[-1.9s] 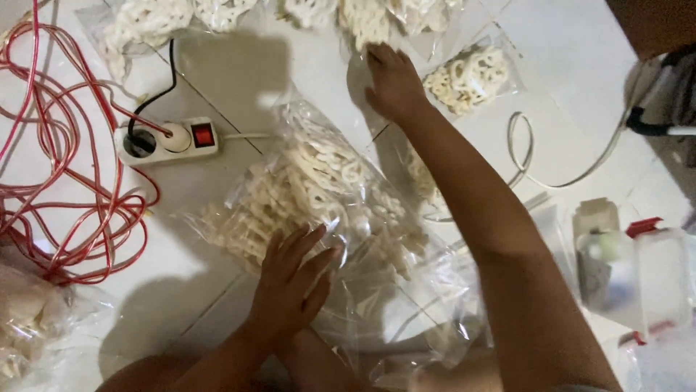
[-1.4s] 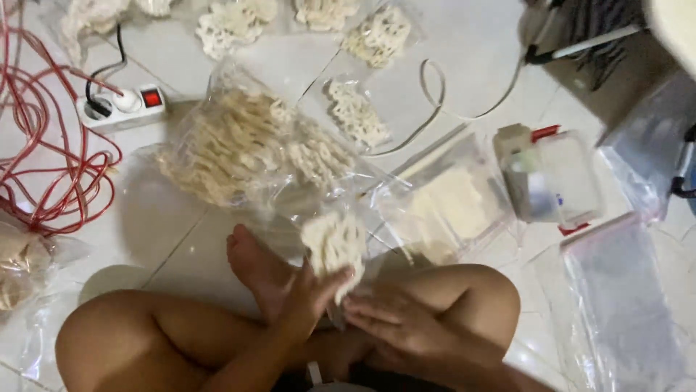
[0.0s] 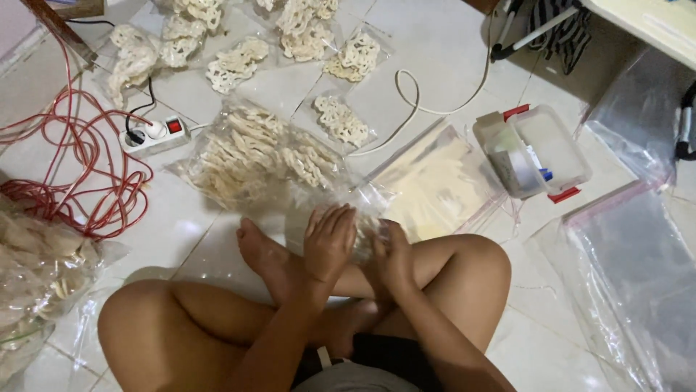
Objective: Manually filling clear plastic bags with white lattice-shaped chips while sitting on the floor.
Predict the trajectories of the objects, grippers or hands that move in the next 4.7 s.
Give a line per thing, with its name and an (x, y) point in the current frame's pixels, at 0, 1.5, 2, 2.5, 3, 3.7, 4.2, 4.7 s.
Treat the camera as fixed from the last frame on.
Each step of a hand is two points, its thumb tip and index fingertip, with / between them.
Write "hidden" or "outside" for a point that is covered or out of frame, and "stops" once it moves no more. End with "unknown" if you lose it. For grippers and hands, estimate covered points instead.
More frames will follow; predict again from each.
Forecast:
small packet of lattice chips: (343, 120) (337, 116) (412, 240) (376, 249) (315, 221) hidden hidden hidden
left hand: (352, 221)/(354, 211) (325, 253)/(327, 229) (332, 248)/(330, 226) (330, 239)/(326, 219) (340, 257)/(340, 236) (276, 209)/(253, 215) (242, 220)/(239, 215) (249, 218)/(250, 215)
right hand: (374, 237)/(377, 225) (345, 151)/(351, 108) (445, 259)/(421, 222) (399, 281)/(397, 238) (318, 233)/(328, 214) (308, 248)/(329, 196) (360, 238)/(351, 215) (281, 76)/(284, 75)

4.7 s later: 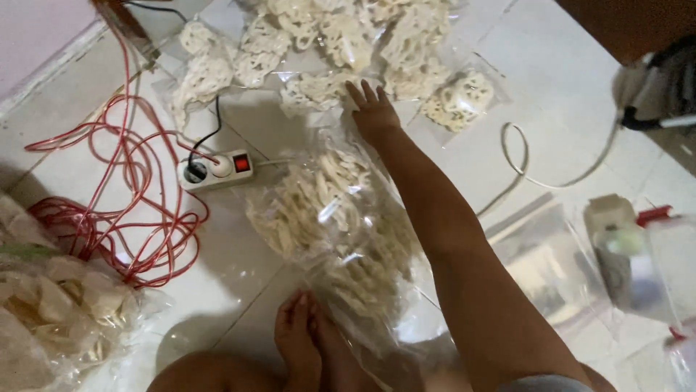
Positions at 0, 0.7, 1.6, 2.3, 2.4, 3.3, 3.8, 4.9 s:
large clear bag of chip packets: (337, 229) (332, 214) (332, 214) (332, 214) (332, 214) (323, 225) (305, 237) (319, 245)
small packet of white lattice chips: (318, 93) (322, 297) (350, 303) outside outside outside (447, 279) (500, 281)
small packet of lattice chips: (413, 41) (413, 41) (431, 166) outside outside outside (439, 306) outside
left hand: (300, 305)/(301, 297) (310, 311)/(311, 296) (326, 309)/(326, 319) outside outside (394, 381)/(380, 349) outside outside
right hand: (363, 123)/(365, 119) (374, 276)/(370, 274) (488, 184)/(509, 192) outside outside outside (466, 325)/(469, 293) outside

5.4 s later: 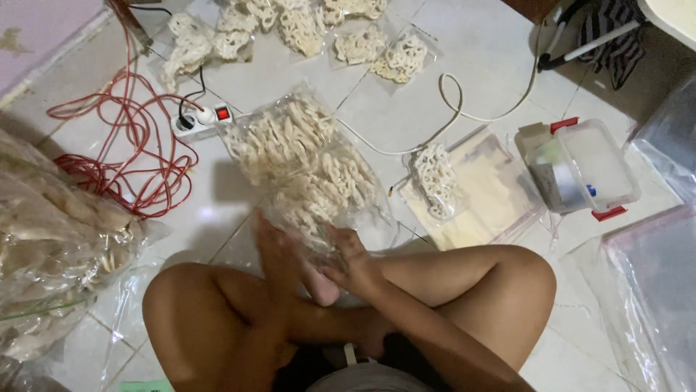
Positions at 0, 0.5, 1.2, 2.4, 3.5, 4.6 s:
large clear bag of chip packets: (304, 163) (304, 162) (306, 160) (320, 147) (303, 144) (302, 138)
small packet of white lattice chips: (435, 181) (435, 181) (435, 181) (435, 181) (435, 181) (370, 212)
left hand: (286, 231)/(272, 217) (287, 189)/(258, 199) (293, 184)/(263, 197) (309, 201)/(295, 205) (292, 192)/(300, 192) (291, 219)/(288, 208)
right hand: (323, 265)/(328, 226) (330, 249)/(342, 231) (330, 249)/(328, 232) (331, 213)/(339, 192) (417, 218)/(419, 208) (391, 239)/(389, 196)

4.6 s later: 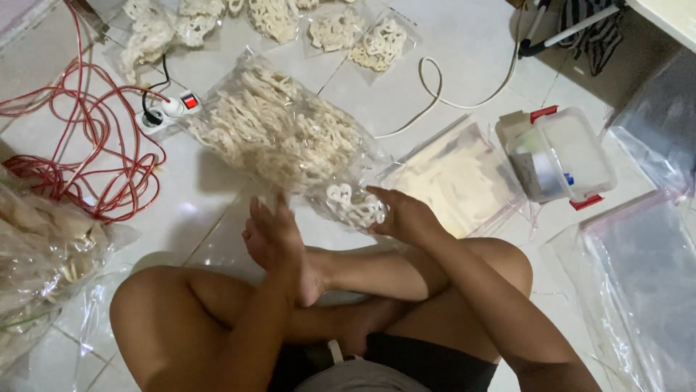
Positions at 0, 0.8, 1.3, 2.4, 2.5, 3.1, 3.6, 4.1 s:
large clear bag of chip packets: (277, 128) (271, 136) (276, 147) (279, 160) (278, 158) (286, 151) (296, 144) (298, 146)
small packet of white lattice chips: (351, 205) (342, 215) (337, 231) (315, 266) (320, 263) (327, 265) (313, 253) (315, 237)
left hand: (269, 216)/(266, 203) (304, 224)/(293, 229) (302, 232)/(299, 225) (273, 200)/(231, 198) (275, 199)/(232, 198) (287, 209)/(248, 206) (318, 225)/(257, 213) (321, 221)/(266, 208)
right hand: (373, 232)/(370, 188) (366, 232)/(354, 202) (344, 247)/(334, 209) (310, 233)/(309, 235) (328, 234)/(322, 238) (348, 236)/(333, 225) (344, 233)/(336, 228) (318, 257)/(327, 214)

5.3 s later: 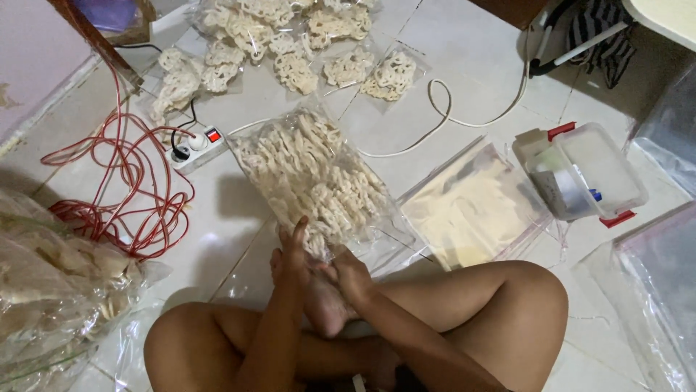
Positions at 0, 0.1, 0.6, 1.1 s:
right hand: (339, 250)/(328, 249) (339, 252)/(332, 247) (336, 234)/(336, 229) (349, 258)/(343, 247)

